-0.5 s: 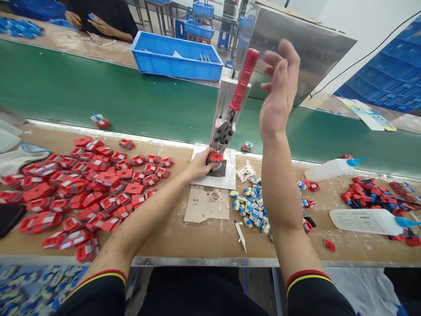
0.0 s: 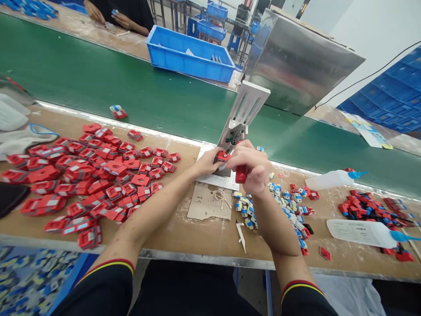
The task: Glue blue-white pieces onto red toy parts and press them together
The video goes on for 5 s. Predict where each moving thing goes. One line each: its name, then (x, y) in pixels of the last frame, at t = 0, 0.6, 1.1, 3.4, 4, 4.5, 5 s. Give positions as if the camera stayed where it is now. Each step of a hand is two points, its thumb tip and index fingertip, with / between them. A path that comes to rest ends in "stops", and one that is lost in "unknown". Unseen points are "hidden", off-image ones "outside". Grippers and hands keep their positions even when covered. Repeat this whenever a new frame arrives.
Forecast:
red press lever handle: (241, 172) (231, 158) (227, 156) (231, 158) stops
white glue bottle with blue nozzle: (331, 180) (331, 180) (331, 180) hidden (256, 233) (236, 241) (273, 218)
right hand: (258, 171)/(226, 175) (208, 172)/(217, 176) (198, 187)/(205, 187) unknown

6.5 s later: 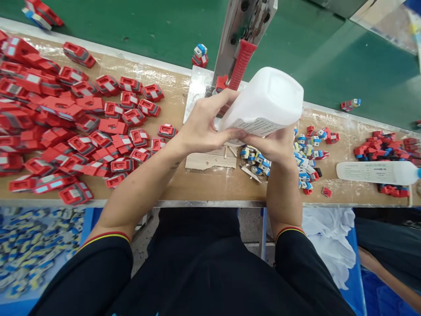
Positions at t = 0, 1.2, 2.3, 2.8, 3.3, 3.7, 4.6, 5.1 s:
left hand: (252, 136)/(243, 104) (250, 139)/(243, 110) (250, 141)/(241, 111) (250, 141)/(242, 110) (251, 142)/(242, 109) (250, 147)/(245, 111) (251, 146)/(251, 105) (252, 143)/(249, 105)
right hand: (234, 137)/(248, 105) (234, 136)/(244, 103) (231, 136)/(240, 103) (229, 139)/(240, 102) (232, 137)/(243, 101) (229, 142)/(242, 105) (232, 140)/(251, 93) (234, 141)/(252, 93)

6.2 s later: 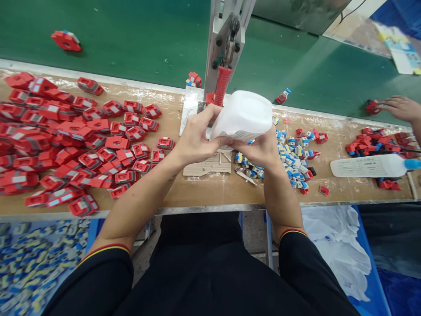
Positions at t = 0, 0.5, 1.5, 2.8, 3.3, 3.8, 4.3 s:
white glue bottle with blue nozzle: (241, 118) (243, 121) (266, 130) hidden hidden hidden (347, 116)
red toy part: (166, 143) (166, 143) (166, 143) (166, 143) (166, 143) (170, 145) (177, 128)
left hand: (238, 145)/(227, 120) (237, 148)/(235, 115) (159, 165)/(151, 144) unknown
right hand: (220, 148)/(231, 112) (224, 150)/(237, 115) (276, 130)/(271, 125) unknown

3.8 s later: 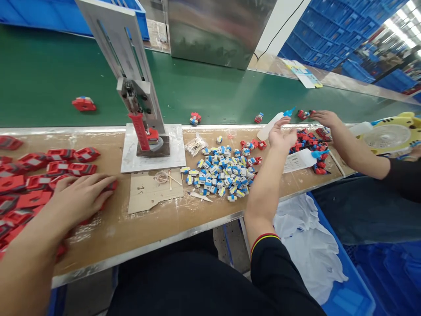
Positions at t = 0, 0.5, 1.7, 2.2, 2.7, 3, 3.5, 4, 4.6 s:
red toy part: (111, 185) (106, 170) (133, 173) (133, 173) (134, 173) (136, 175) (144, 180) (146, 186) (146, 186)
thin wooden glue swab: (175, 180) (174, 180) (169, 181) (175, 178) (178, 176) (176, 176) (177, 173) (169, 181) (166, 182)
left hand: (109, 187)/(115, 180) (114, 171)/(109, 155) (138, 178)/(133, 165) (139, 177)/(131, 164) (139, 178)/(131, 166) (142, 180)/(134, 166) (150, 185)/(145, 172) (153, 192)/(149, 177) (154, 192)/(149, 177)

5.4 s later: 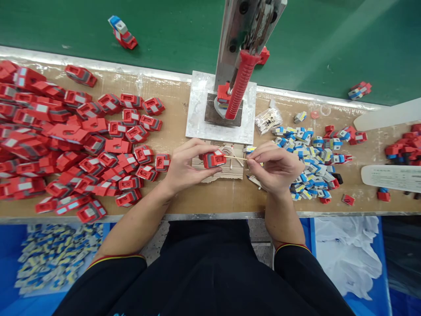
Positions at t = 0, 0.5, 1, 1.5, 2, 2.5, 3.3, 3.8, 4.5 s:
red toy part: (214, 159) (201, 144) (205, 147) (212, 154) (212, 154) (211, 154) (204, 143) (205, 144) (210, 146)
thin wooden glue swab: (236, 158) (234, 154) (236, 153) (228, 158) (227, 159) (232, 156) (237, 159) (237, 159) hidden
blue-white toy piece: hidden hidden hidden hidden hidden hidden hidden (270, 147) (224, 155)
left hand: (224, 169)/(220, 149) (211, 151)/(206, 136) (215, 154)/(210, 141) (220, 160)/(219, 147) (221, 161)/(219, 147) (219, 159)/(217, 147) (211, 153)/(206, 133) (214, 155)/(210, 134) (216, 164)/(214, 134)
right hand: (244, 161)/(251, 166) (241, 153)/(243, 160) (242, 152)/(247, 159) (238, 157)/(246, 163) (235, 159)/(241, 163) (243, 154)/(249, 161) (263, 151)/(264, 148) (270, 153)/(269, 148) (224, 163)/(231, 152)

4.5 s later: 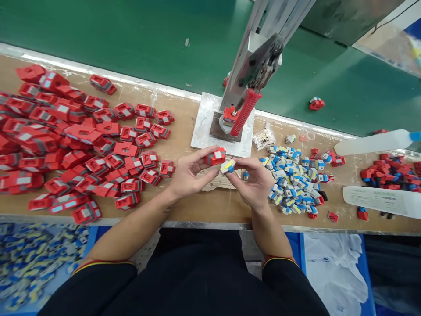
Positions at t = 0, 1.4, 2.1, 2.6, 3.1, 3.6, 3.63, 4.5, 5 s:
red press lever handle: (245, 112) (245, 112) (245, 112) (245, 112) (245, 112) (245, 112) (245, 112) (245, 112) (333, 61)
red toy part: (215, 157) (207, 187) (220, 178) (213, 180) (224, 179) (223, 182) (223, 181) (204, 149) (221, 124)
blue-white toy piece: (228, 166) (213, 203) (220, 193) (215, 195) (224, 193) (221, 196) (221, 196) (200, 163) (218, 133)
left hand: (219, 173)/(220, 147) (228, 202)/(222, 201) (220, 208)/(223, 168) (225, 205)/(220, 175) (222, 205)/(226, 172) (219, 204)/(225, 174) (219, 203)/(226, 173) (210, 173)/(215, 151) (218, 146)/(226, 130)
right hand: (227, 173)/(234, 163) (221, 198)/(214, 168) (221, 203)/(224, 169) (217, 194)/(220, 168) (211, 205)/(232, 173) (221, 206)/(221, 174) (222, 206)/(221, 173) (261, 166)/(245, 138) unknown

